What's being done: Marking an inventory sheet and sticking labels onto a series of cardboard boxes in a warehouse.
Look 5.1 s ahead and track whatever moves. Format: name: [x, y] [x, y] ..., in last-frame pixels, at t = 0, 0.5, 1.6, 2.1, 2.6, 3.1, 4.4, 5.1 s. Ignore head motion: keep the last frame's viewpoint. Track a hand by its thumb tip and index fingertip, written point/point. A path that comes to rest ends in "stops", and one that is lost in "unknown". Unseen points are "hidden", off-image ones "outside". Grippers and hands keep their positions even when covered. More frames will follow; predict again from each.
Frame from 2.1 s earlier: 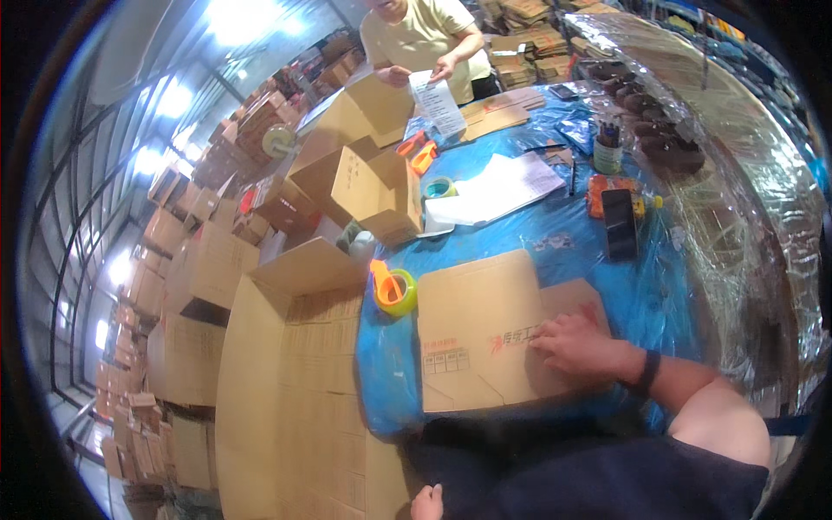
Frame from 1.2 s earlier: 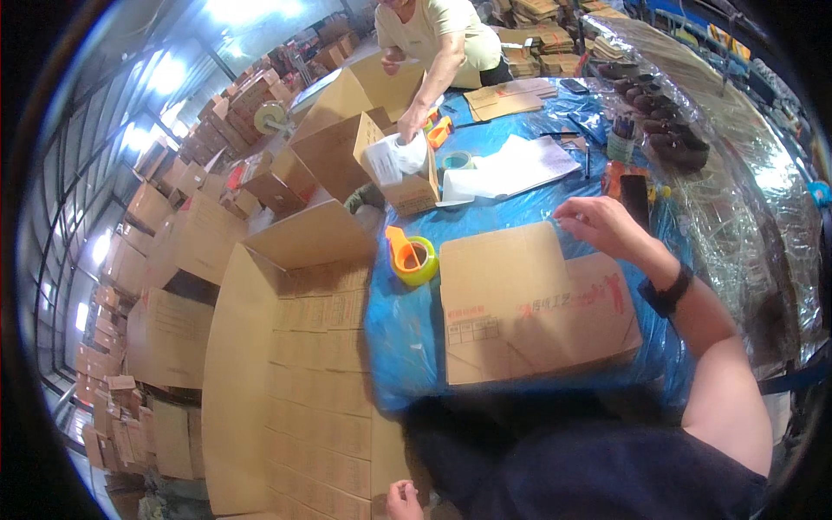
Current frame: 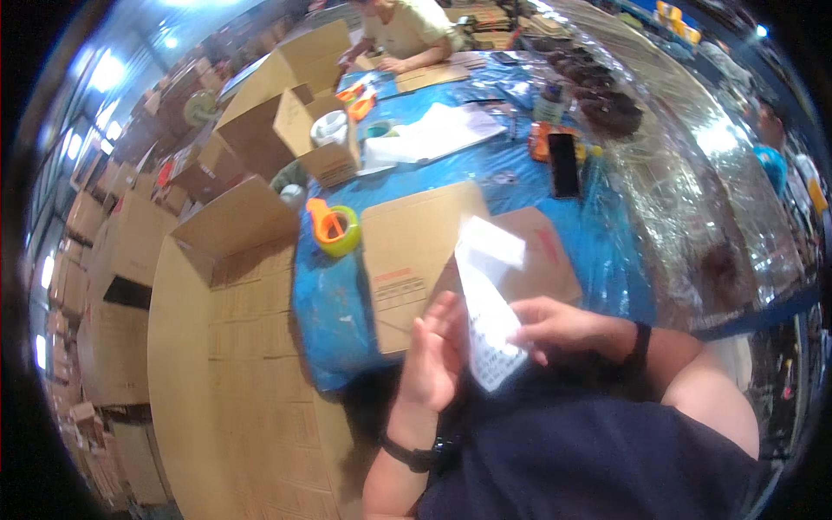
white strip of large printed labels: [489, 305] [514, 262] [461, 258] [435, 257] [441, 289] [450, 322] [450, 287] [441, 294]
dark blue pen: [486, 101] [486, 101] [486, 101] [461, 63] [491, 227] [499, 260] [494, 237] [484, 251]
left hand: [404, 318]/[448, 302] [369, 304]/[416, 278] [434, 294]/[412, 265] [440, 301]/[416, 272] [444, 295]/[432, 266] [459, 306]/[449, 280] [454, 296]/[434, 265] [450, 302]/[434, 269]
right hand: [509, 333]/[496, 331] [496, 318]/[483, 316] [495, 79]/[493, 77] [460, 73]/[462, 74] [460, 245]/[464, 244] [468, 273]/[476, 271] [470, 244]/[466, 245] [460, 260]/[465, 261]

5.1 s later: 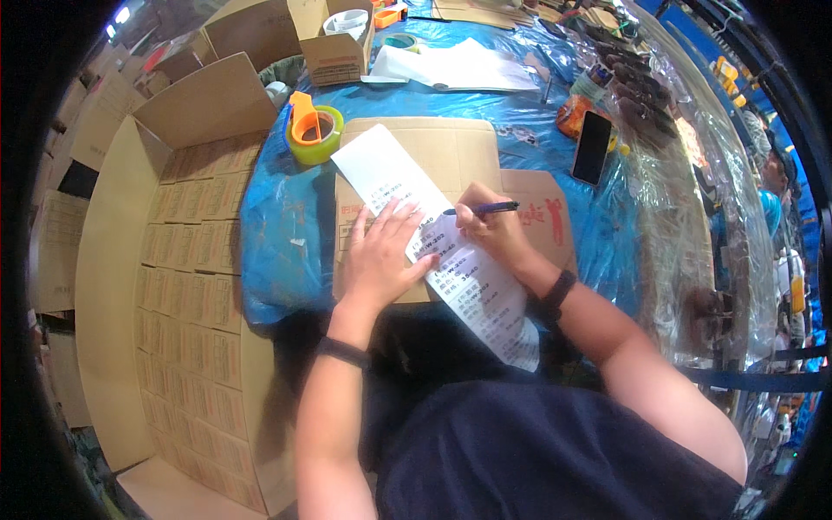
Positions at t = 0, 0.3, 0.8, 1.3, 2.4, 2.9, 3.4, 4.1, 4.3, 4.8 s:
white strip of large printed labels: [446, 247] [448, 248] [457, 240] [309, 273] [76, 276] [121, 133] [158, 120] [175, 164] [173, 160] [175, 146]
dark blue pen: [484, 208] [571, 134] hidden hidden hidden hidden hidden hidden hidden hidden
white printed sticker label: hidden hidden hidden hidden hidden hidden [187, 48] [212, 107] [208, 159] [200, 152]
left hand: [429, 255]/[421, 211] [434, 257]/[423, 215] [373, 245]/[337, 228] [284, 254]/[288, 245] [87, 279]/[86, 266] [134, 143]/[136, 135] [138, 131]/[143, 128] [171, 165]/[173, 139] [172, 166]/[175, 139] [177, 146]/[177, 128]
right hand: [457, 210]/[461, 212] [553, 132]/[550, 105] [456, 252]/[471, 206] [328, 276]/[309, 221] [70, 250]/[71, 234] [137, 110]/[145, 104] [204, 34]/[204, 40] [209, 107]/[218, 114] [208, 156]/[216, 163] [196, 145]/[213, 163]

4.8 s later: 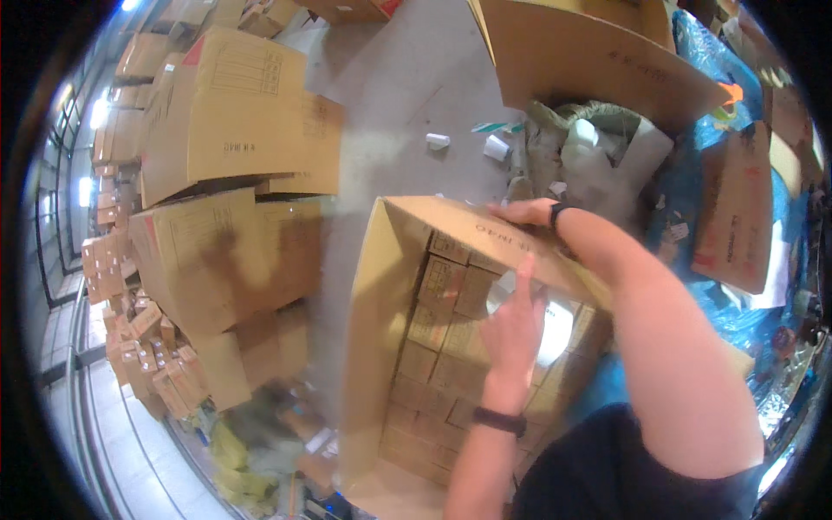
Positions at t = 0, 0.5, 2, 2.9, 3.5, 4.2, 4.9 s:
white strip of large printed labels: [546, 322] [431, 425] [588, 508] [550, 519] outside outside [778, 323]
white printed sticker label: hidden hidden outside [485, 513] hidden hidden hidden
torn piece of label backing paper: hidden hidden hidden hidden hidden [706, 406] [738, 432]
left hand: [533, 302]/[524, 263] [400, 463]/[366, 449] [590, 516]/[597, 512] outside outside outside [615, 466]/[612, 451]
right hand: [486, 207]/[499, 221] [477, 471]/[458, 415] outside [487, 518]/[484, 508] outside [711, 427]/[723, 409] [804, 319]/[804, 313]

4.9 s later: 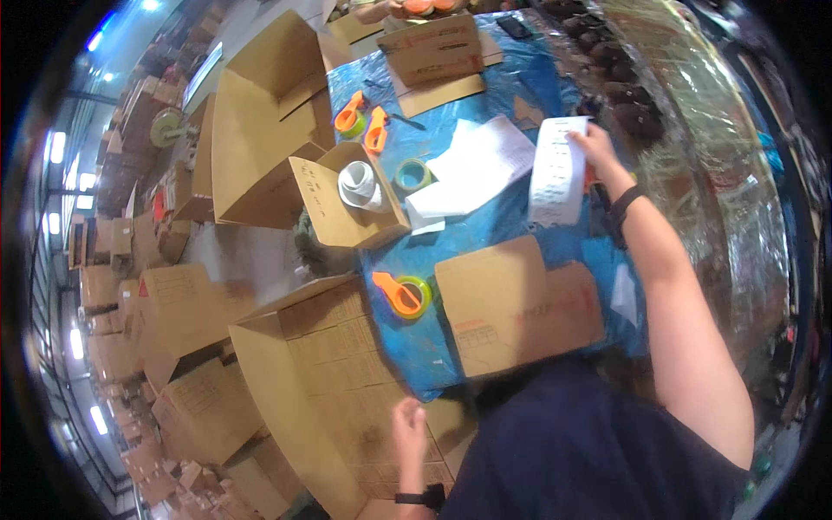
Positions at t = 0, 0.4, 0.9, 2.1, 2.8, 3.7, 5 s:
white strip of large printed labels: [559, 172] [513, 137] [513, 137] [513, 137] hidden hidden hidden
rolled strip of small printed labels: [360, 186] [360, 186] [343, 191] outside [335, 497] outside [370, 513]
left hand: [419, 411]/[411, 400] [467, 467]/[455, 463] [450, 483]/[441, 479] outside [365, 510]/[351, 514] outside [396, 517]/[388, 507]
right hand: [569, 132]/[570, 127] [370, 221]/[352, 179] [360, 202]/[362, 200] outside [312, 500]/[317, 495] outside [312, 505]/[329, 509]

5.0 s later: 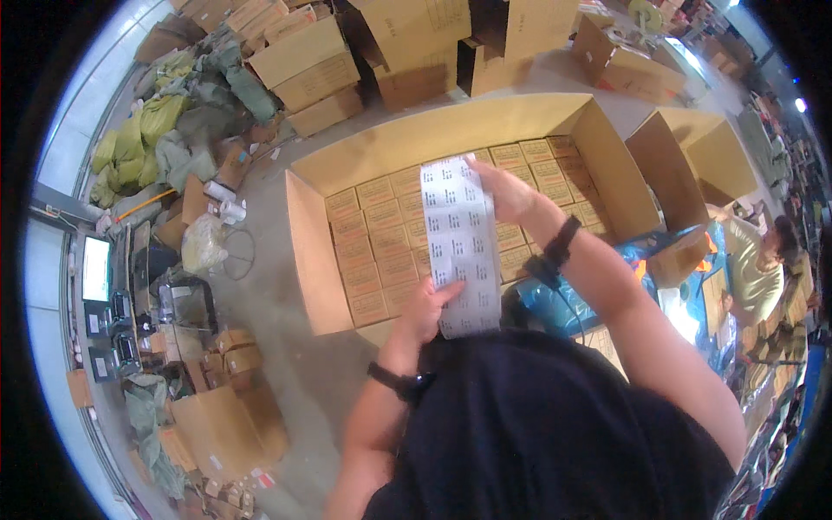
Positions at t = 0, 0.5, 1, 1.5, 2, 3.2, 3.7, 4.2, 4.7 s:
rolled strip of small printed labels: [460, 244] [457, 207] [422, 200] [434, 223] [443, 214] [429, 213] [424, 220] [416, 223] [422, 219]
left hand: [461, 284]/[466, 269] [427, 255]/[440, 243] [397, 225]/[398, 204] [397, 227]/[401, 207] [419, 238]/[418, 220] [372, 233]/[390, 217] [388, 235]/[403, 219] [377, 237]/[388, 218] [379, 237]/[393, 218]
right hand: [469, 154]/[441, 173] [454, 101]/[449, 98] [452, 217]/[442, 205] [462, 233]/[453, 225] [456, 202]/[448, 196] [468, 202]/[462, 192] [456, 217]/[451, 203] [446, 231]/[444, 196] [453, 222]/[441, 207]

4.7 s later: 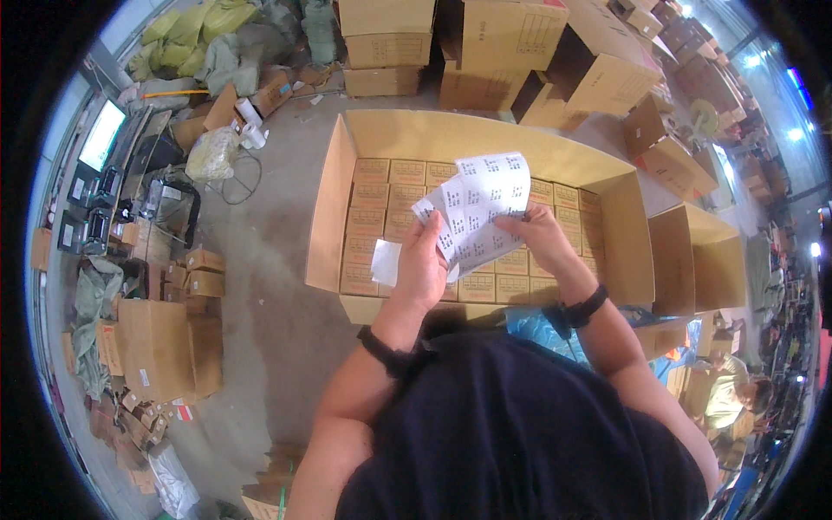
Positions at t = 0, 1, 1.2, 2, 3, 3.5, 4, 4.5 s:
rolled strip of small printed labels: [474, 212] [479, 227] [477, 233] [457, 226] [485, 292] [587, 212] [454, 216] [435, 256]
left hand: [433, 211]/[449, 200] [438, 211]/[456, 203] [432, 210]/[450, 202] [443, 219]/[445, 203] [256, 235]/[268, 233] [479, 305]/[477, 330] [272, 190]/[276, 152] [249, 166]/[268, 157]
right hand: [498, 226]/[491, 209] [509, 244]/[510, 218] [507, 246]/[509, 221] [478, 231]/[487, 192] [557, 236]/[552, 234] [658, 145]/[665, 133] [562, 231]/[560, 224] [555, 320]/[546, 304]

